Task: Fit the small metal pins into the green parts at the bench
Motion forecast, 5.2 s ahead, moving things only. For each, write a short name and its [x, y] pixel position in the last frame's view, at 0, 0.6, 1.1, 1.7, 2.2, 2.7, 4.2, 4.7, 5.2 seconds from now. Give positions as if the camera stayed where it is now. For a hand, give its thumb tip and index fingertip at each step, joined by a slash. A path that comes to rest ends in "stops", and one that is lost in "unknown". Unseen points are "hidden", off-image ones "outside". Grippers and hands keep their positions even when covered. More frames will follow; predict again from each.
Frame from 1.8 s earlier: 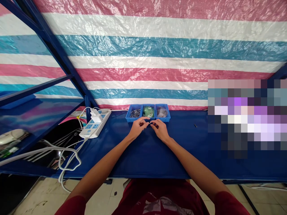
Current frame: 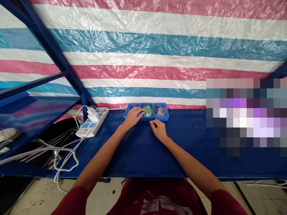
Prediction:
large bunch of green bagged parts: [148, 111] [149, 112] [150, 112] [150, 110] [149, 108] [146, 106] [149, 130] [149, 133] [145, 128]
left hand: [144, 113]/[146, 111] [146, 115]/[152, 109] [147, 116]/[150, 110] [148, 115]/[151, 108] [148, 113]/[151, 105] [147, 111]/[149, 102] [151, 128]/[152, 123] [150, 143]/[154, 127] [156, 131]/[152, 120]
right hand: [151, 122]/[149, 125] [152, 121]/[150, 124] [152, 121]/[150, 124] [154, 122]/[151, 116] [154, 123]/[152, 115] [160, 117]/[158, 112] [164, 116]/[159, 115] stops

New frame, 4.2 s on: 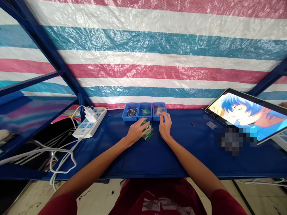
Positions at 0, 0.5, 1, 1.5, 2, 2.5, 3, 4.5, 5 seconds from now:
small bunch of green bagged parts: [146, 112] [146, 112] [146, 112] [147, 111] [145, 108] [145, 125] hidden hidden hidden
left hand: [149, 128]/[151, 123] [149, 143]/[153, 127] [155, 131]/[151, 120] [147, 112]/[146, 107] [145, 108]/[146, 108] [146, 129]/[145, 126] [152, 113]/[152, 112] [157, 116]/[163, 112] [157, 117]/[162, 113]
right hand: [163, 115]/[158, 115] [163, 115]/[158, 115] [164, 115]/[159, 114] [164, 115]/[159, 114] [164, 115]/[159, 114] [163, 115]/[159, 114] [167, 115]/[164, 113] stops

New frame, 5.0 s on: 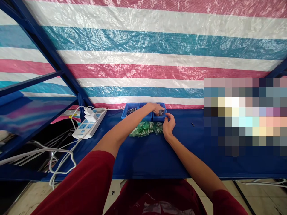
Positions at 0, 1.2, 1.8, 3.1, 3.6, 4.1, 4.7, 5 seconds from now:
bunch of clear plastic bags: [161, 112] [155, 111] [150, 125] [146, 127] [145, 131] [145, 134] [145, 133] [146, 130]
left hand: [157, 117]/[163, 113] [153, 115]/[157, 113] [147, 130]/[154, 122] [143, 138]/[147, 124] [141, 139]/[146, 122] [140, 130]/[145, 122] [143, 140]/[146, 126] [144, 136]/[146, 125]
right hand: [167, 118]/[165, 114] [168, 116]/[165, 114] [167, 117]/[164, 115] [150, 132]/[148, 124] [151, 132]/[149, 124] [151, 131]/[149, 124] [149, 134]/[148, 124] [149, 136]/[148, 125]

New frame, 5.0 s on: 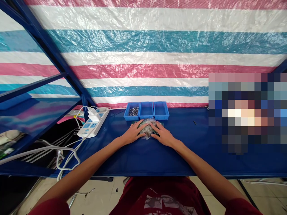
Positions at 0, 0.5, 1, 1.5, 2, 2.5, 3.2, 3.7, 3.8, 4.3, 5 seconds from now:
bunch of clear plastic bags: [148, 128] [148, 128] [149, 130] [148, 130] [148, 129] [148, 129] [148, 138] stops
blue plastic bin: [132, 112] [132, 112] [132, 112] [132, 112] [132, 112] [132, 112] [132, 112] [133, 111] [133, 111] [132, 103] [150, 112]
bunch of metal pins: [133, 112] [133, 112] [133, 112] [133, 112] [133, 112] [133, 112] [133, 112] [134, 111] [134, 111] [133, 104] [151, 112]
left hand: [145, 134]/[148, 123] [146, 133]/[148, 123] [146, 135]/[148, 122] [146, 136]/[149, 123] [145, 137]/[150, 127] [145, 136]/[150, 127] [137, 123]/[141, 118] [131, 117]/[132, 117] [131, 117]/[132, 117] [133, 111]/[134, 111] [151, 126]/[153, 121]
right hand: [151, 135]/[150, 124] [151, 132]/[153, 120] [155, 129]/[155, 120] [155, 128]/[155, 121] [153, 131]/[152, 123] [153, 131]/[152, 123] [154, 130]/[153, 121] [155, 130]/[153, 122] [155, 130]/[153, 122] [156, 123]/[153, 118] [159, 112]/[156, 114]

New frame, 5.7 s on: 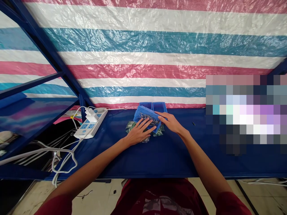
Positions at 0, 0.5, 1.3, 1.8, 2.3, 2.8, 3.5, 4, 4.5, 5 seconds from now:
blue plastic bin: [148, 118] [147, 119] [146, 118] [146, 118] [145, 117] [145, 117] [147, 115] [149, 112] [154, 109] [153, 107]
bunch of metal pins: [149, 119] [149, 122] [151, 124] [151, 125] [151, 125] [150, 126] [153, 131] [149, 132] stops
left hand: [149, 135]/[156, 128] [150, 135]/[156, 127] [150, 135]/[156, 127] [150, 135]/[156, 127] [150, 134]/[156, 127] [150, 134]/[156, 126] [150, 134]/[155, 127] [150, 135]/[155, 127] [150, 134]/[154, 124] [145, 125]/[147, 121]
right hand: [159, 117]/[154, 112] [158, 119]/[153, 113] [157, 121]/[152, 115] [157, 122]/[151, 116] [156, 123]/[151, 116] [156, 123]/[151, 116] [157, 122]/[151, 116] [159, 119]/[155, 112] [163, 115]/[160, 107] [165, 112]/[163, 106]

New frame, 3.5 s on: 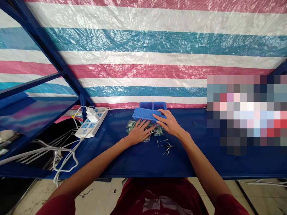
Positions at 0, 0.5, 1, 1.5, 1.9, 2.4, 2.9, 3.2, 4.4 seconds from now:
blue plastic bin: [147, 115] [150, 112] [154, 109] [153, 107] [152, 107] [153, 106] [146, 107] [131, 105] [132, 110]
left hand: [150, 134]/[156, 126] [150, 135]/[156, 126] [150, 134]/[154, 124] [146, 125]/[148, 121] [145, 124]/[147, 122] [142, 122]/[144, 118] [144, 119]/[145, 117] [130, 109]/[131, 109] [136, 118]/[137, 110]
right hand: [158, 122]/[152, 115] [160, 119]/[155, 112] [164, 115]/[160, 107] [165, 112]/[164, 106] [165, 112]/[164, 107] [164, 112]/[163, 107] [158, 113]/[155, 109] [164, 111]/[160, 111] [160, 120]/[160, 113]

